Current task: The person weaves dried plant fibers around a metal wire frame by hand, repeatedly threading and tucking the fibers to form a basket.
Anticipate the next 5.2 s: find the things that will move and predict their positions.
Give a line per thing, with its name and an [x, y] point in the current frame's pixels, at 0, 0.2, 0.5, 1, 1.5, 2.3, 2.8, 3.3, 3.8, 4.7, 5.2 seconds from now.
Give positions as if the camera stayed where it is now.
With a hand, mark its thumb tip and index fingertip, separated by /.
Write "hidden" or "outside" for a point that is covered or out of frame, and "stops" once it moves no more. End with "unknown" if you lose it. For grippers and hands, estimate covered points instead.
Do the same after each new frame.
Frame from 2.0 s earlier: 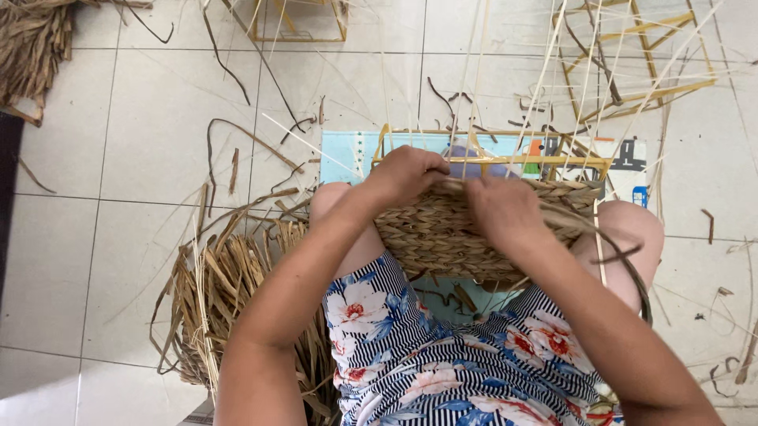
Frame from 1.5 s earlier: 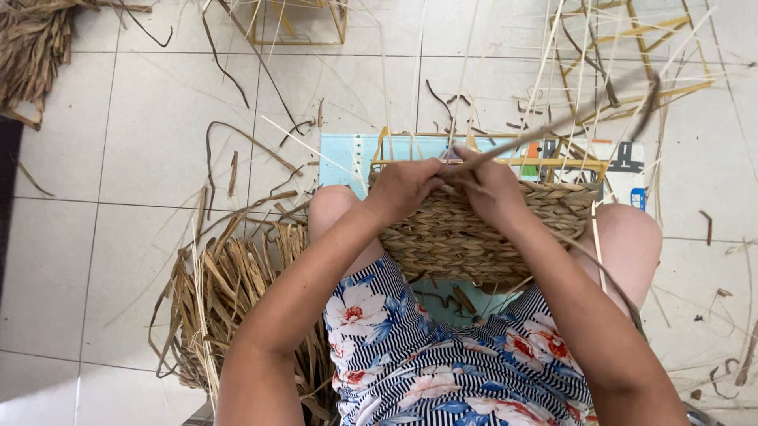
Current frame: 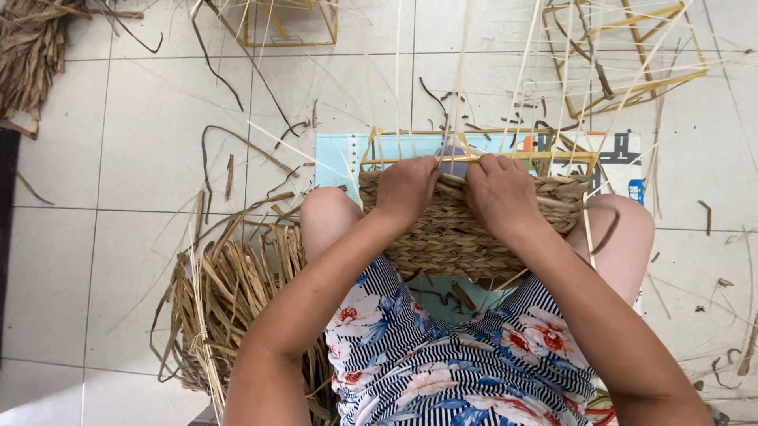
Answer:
long brown fiber strand: hidden [579, 260] [594, 250] [573, 131] [569, 176] [573, 204] [613, 216] [556, 148] hidden hidden hidden
short dark fiber strand: [606, 225] [591, 215] [597, 221] [536, 226] [488, 230] [464, 205] [590, 125] [466, 200] hidden hidden hidden
left hand: [438, 173]/[432, 173] [440, 174]/[443, 169] [442, 181]/[452, 173] [448, 178]/[448, 168] [448, 176]/[451, 172] [453, 172]/[454, 164] [466, 178]/[463, 172] [463, 175]/[462, 170] [454, 170]/[449, 163] [449, 172]/[449, 162] [454, 173]/[455, 164]
right hand: [471, 188]/[475, 176] [480, 191]/[478, 177] [487, 189]/[484, 182] [467, 170]/[458, 156] [508, 194]/[500, 184] [473, 219]/[500, 204] [491, 176]/[497, 176] [470, 206]/[474, 189] [465, 172]/[467, 165] [462, 180]/[467, 173] [472, 171]/[474, 171]

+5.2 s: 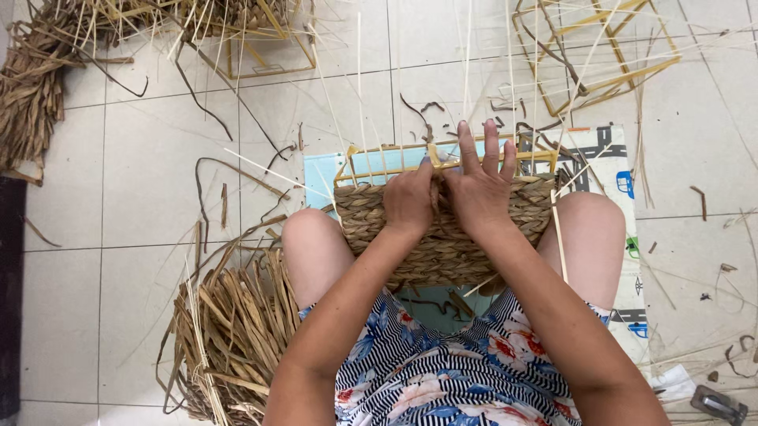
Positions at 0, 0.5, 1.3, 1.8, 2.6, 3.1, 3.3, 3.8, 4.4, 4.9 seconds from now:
woven basket on yellow wire frame: [445, 232] [444, 231] [442, 229] [440, 229] [439, 230] [436, 230] [438, 232] [432, 235] [424, 238] [425, 239]
long brown fiber strand: hidden hidden [455, 207] [477, 228] [468, 217] [594, 151] [469, 194] [624, 234] [584, 339] [498, 210]
short dark fiber strand: hidden hidden [460, 178] [489, 162] [526, 172] [564, 194] [554, 154] [472, 209] [465, 211] [468, 198]
left hand: [430, 180]/[429, 172] [430, 180]/[423, 177] [421, 191]/[409, 177] [437, 182]/[440, 176] [447, 176]/[452, 172] [446, 173]/[445, 170] [447, 180]/[449, 173] [446, 179]/[441, 174] [445, 175]/[448, 166] [449, 181]/[445, 176]
right hand: [446, 176]/[448, 176] [461, 174]/[467, 178] [474, 183]/[481, 178] [528, 168]/[525, 166] [501, 212]/[503, 200] [484, 157]/[484, 153] [470, 168]/[461, 156] [494, 199]/[492, 175] [486, 226]/[474, 197] [457, 175]/[448, 153]

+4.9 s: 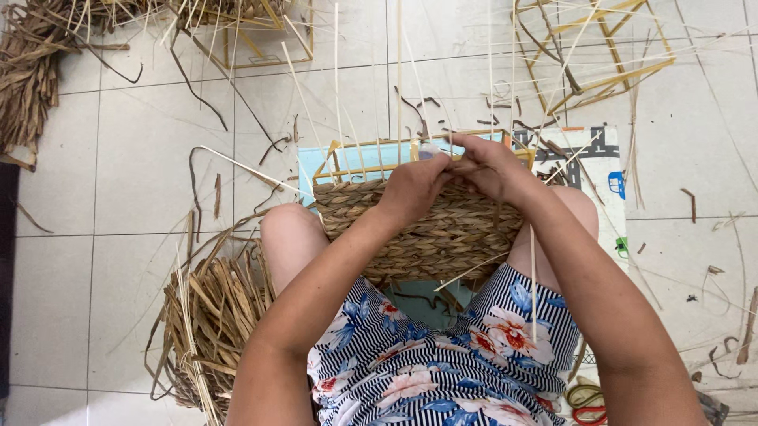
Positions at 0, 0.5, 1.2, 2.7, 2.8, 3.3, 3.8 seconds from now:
woven basket on yellow wire frame: [424, 230] [416, 224] [419, 208] stops
long brown fiber strand: [500, 195] [468, 196] [486, 232] [486, 232] [486, 232] [486, 232] [518, 230]
short dark fiber strand: [469, 185] [472, 174] [479, 181] [479, 181] [479, 181] [479, 181] [488, 166]
flat tan fiber strand: hidden hidden hidden [270, 267] [312, 281] [484, 214] [661, 190]
left hand: [450, 174]/[446, 169] [451, 170]/[454, 168] [302, 175]/[298, 162] [260, 287]/[259, 282] [285, 300]/[284, 294] [264, 326]/[255, 317] [427, 173]/[428, 158]
right hand: [458, 168]/[450, 147] [501, 173]/[503, 153] [555, 178]/[561, 180] [427, 246]/[414, 231] [362, 288]/[344, 261] [478, 188]/[474, 177] [521, 187]/[519, 174]

